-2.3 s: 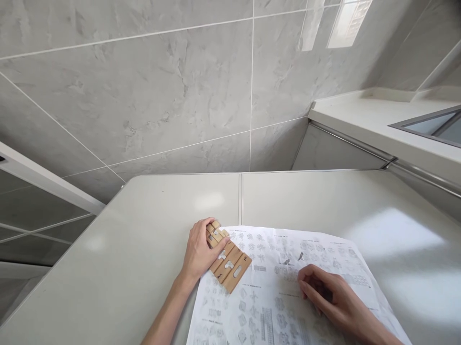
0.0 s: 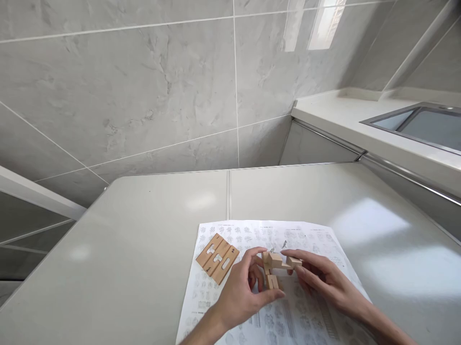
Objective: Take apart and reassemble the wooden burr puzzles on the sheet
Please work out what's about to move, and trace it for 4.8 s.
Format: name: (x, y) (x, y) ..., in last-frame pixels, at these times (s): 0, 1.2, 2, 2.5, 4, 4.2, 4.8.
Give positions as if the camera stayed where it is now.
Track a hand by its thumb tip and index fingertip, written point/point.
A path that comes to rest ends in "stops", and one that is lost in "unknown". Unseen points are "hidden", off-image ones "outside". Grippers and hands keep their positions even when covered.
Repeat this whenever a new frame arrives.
chunky wooden burr puzzle: (274, 266) (275, 279) (274, 276) (262, 261) (273, 272) (274, 274) (274, 277)
left hand: (290, 299)/(269, 252) (289, 312)/(278, 269) (287, 309)/(277, 267) (279, 284)/(259, 249) (287, 298)/(275, 260) (288, 299)/(278, 262) (288, 305)/(277, 265)
right hand: (295, 266)/(282, 262) (283, 273)/(282, 279) (282, 268)/(279, 275) (280, 286)/(279, 279) (287, 276)/(277, 270) (288, 280)/(278, 275) (290, 282)/(280, 277)

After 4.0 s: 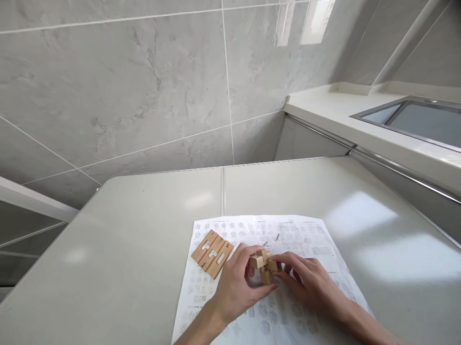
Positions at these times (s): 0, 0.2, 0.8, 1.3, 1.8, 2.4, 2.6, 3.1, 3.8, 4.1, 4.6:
chunky wooden burr puzzle: (265, 265) (266, 268) (266, 270) (265, 270) (265, 271) (265, 275) (265, 276) (269, 276) (267, 272) (268, 277) (270, 273)
left hand: (279, 289)/(267, 254) (279, 291)/(269, 256) (279, 296)/(269, 259) (282, 302)/(268, 264) (280, 300)/(269, 265) (274, 293)/(267, 262) (271, 287)/(266, 262) (272, 286)/(269, 261) (289, 308)/(271, 259) (291, 320)/(271, 263) (289, 308)/(271, 253)
right hand: (278, 269)/(269, 263) (279, 273)/(270, 268) (281, 274)/(271, 270) (280, 275)/(273, 272) (279, 274)/(272, 273) (274, 278)/(272, 275) (271, 279)/(271, 272) (265, 277)/(271, 272) (274, 274)/(271, 281) (275, 275)/(284, 299) (279, 269)/(284, 299)

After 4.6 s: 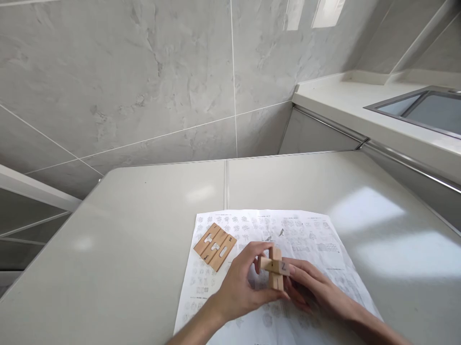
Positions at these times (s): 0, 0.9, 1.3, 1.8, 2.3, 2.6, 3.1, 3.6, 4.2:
chunky wooden burr puzzle: (274, 267) (318, 218) stops
flat notched wooden slat: (215, 246) (215, 246) (215, 246) (215, 246) (215, 249) (228, 250) (254, 250) (253, 249) (257, 247)
flat wooden slat with oval slot: (223, 252) (223, 252) (223, 252) (223, 252) (222, 255) (237, 257) (261, 261) (262, 262) (267, 266)
flat notched wooden slat: (207, 239) (207, 239) (207, 239) (207, 239) (208, 238) (221, 239) (247, 239) (246, 234) (246, 234)
left hand: (293, 304)/(275, 247) (272, 269)/(272, 249) (272, 268)/(272, 250) (264, 267)/(271, 264) (216, 269)/(202, 244) (228, 270)/(218, 243) (248, 256)/(249, 252) (249, 256)/(245, 257) (256, 253)/(253, 262)
right hand: (284, 264)/(288, 293) (317, 220)/(322, 227) (318, 220)/(318, 226) (292, 232)/(299, 248) (291, 232)/(298, 251) (290, 233)/(297, 251) (277, 270)/(269, 267) (273, 267)/(265, 258) (270, 269)/(266, 260)

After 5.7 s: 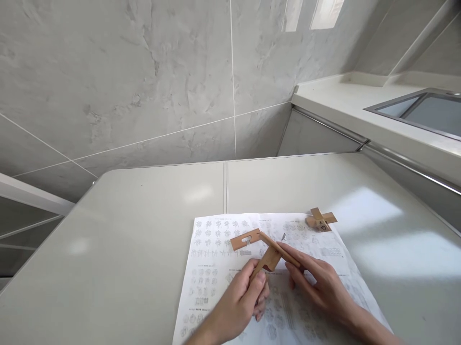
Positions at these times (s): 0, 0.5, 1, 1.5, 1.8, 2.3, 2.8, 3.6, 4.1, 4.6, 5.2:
flat notched wooden slat: (267, 263) (268, 266) (268, 265) (267, 265) (266, 265) (267, 264) (268, 263) (268, 264) (247, 251) (204, 238) (206, 240)
flat wooden slat with oval slot: (279, 250) (279, 252) (280, 256) (270, 264) (266, 266) (269, 264) (270, 262) (270, 263) (250, 250) (204, 236) (205, 238)
left hand: (268, 270)/(268, 284) (268, 273)/(268, 287) (268, 274)/(268, 286) (268, 273)/(275, 282) (269, 274)/(276, 277) (275, 274)/(281, 279) (276, 272)/(278, 283) (277, 273)/(279, 282) (253, 258)/(261, 264) (205, 237)/(216, 251) (208, 237)/(216, 258)
right hand: (290, 265)/(275, 244) (294, 267)/(277, 245) (295, 271)/(276, 248) (292, 278)/(270, 256) (289, 282)/(265, 259) (289, 275)/(267, 255) (289, 273)/(269, 255) (292, 274)/(270, 257) (288, 273)/(275, 247) (272, 255)/(258, 248) (260, 251)/(254, 245)

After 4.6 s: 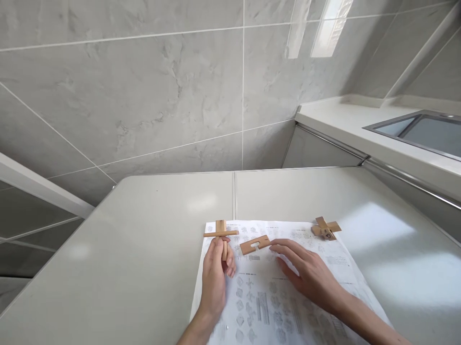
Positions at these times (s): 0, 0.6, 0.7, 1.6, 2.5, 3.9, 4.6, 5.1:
flat notched wooden slat: (221, 236) (223, 237) (223, 237) (228, 237) (247, 244) (255, 251) (252, 249) (258, 257)
flat wooden slat with oval slot: (221, 234) (222, 235) (223, 235) (228, 236) (249, 244) (252, 247) (251, 247) (255, 252)
flat notched wooden slat: (255, 244) (258, 246) (258, 250) (284, 240) (276, 235) (270, 251) (269, 248) (267, 253)
left hand: (221, 236)/(230, 250) (223, 235)/(230, 256) (223, 234)/(231, 253) (229, 239)/(237, 252) (252, 253)/(258, 262) (261, 257)/(272, 263) (260, 257)/(272, 262) (264, 263)/(274, 277)
right hand: (281, 258)/(268, 250) (269, 254)/(263, 248) (268, 255)/(268, 254) (286, 232)/(287, 249) (280, 237)/(273, 244) (277, 251)/(263, 253) (278, 248)/(266, 247) (276, 253)/(265, 249)

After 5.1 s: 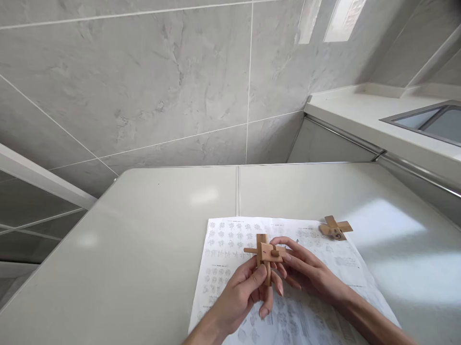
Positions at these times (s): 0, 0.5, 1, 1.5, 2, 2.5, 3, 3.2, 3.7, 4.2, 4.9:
flat notched wooden slat: (263, 257) (267, 266) (271, 267) (274, 268) (272, 260) (294, 224) (309, 220) stops
flat wooden slat with oval slot: (259, 251) (269, 258) (274, 262) (277, 268) (275, 256) (296, 228) (311, 222) stops
flat notched wooden slat: (273, 253) (269, 259) (268, 263) (269, 266) (267, 252) (294, 227) (310, 217) (313, 216) stops
left hand: (269, 263)/(279, 277) (279, 282)/(279, 296) (284, 290)/(283, 301) (277, 284)/(282, 308) (258, 261)/(271, 292) (254, 252)/(257, 269) (248, 246)/(251, 263) (252, 247)/(253, 265) (257, 246)/(254, 266) (255, 245)/(255, 266) (255, 243)/(253, 264)
right hand: (282, 252)/(269, 247) (279, 258)/(273, 264) (277, 266)/(274, 274) (282, 273)/(280, 284) (279, 277)/(279, 288) (289, 237)/(286, 244) (304, 222)/(302, 228) (305, 221)/(301, 229) (296, 232)/(306, 253) (332, 235)/(347, 260) (340, 227)/(350, 242)

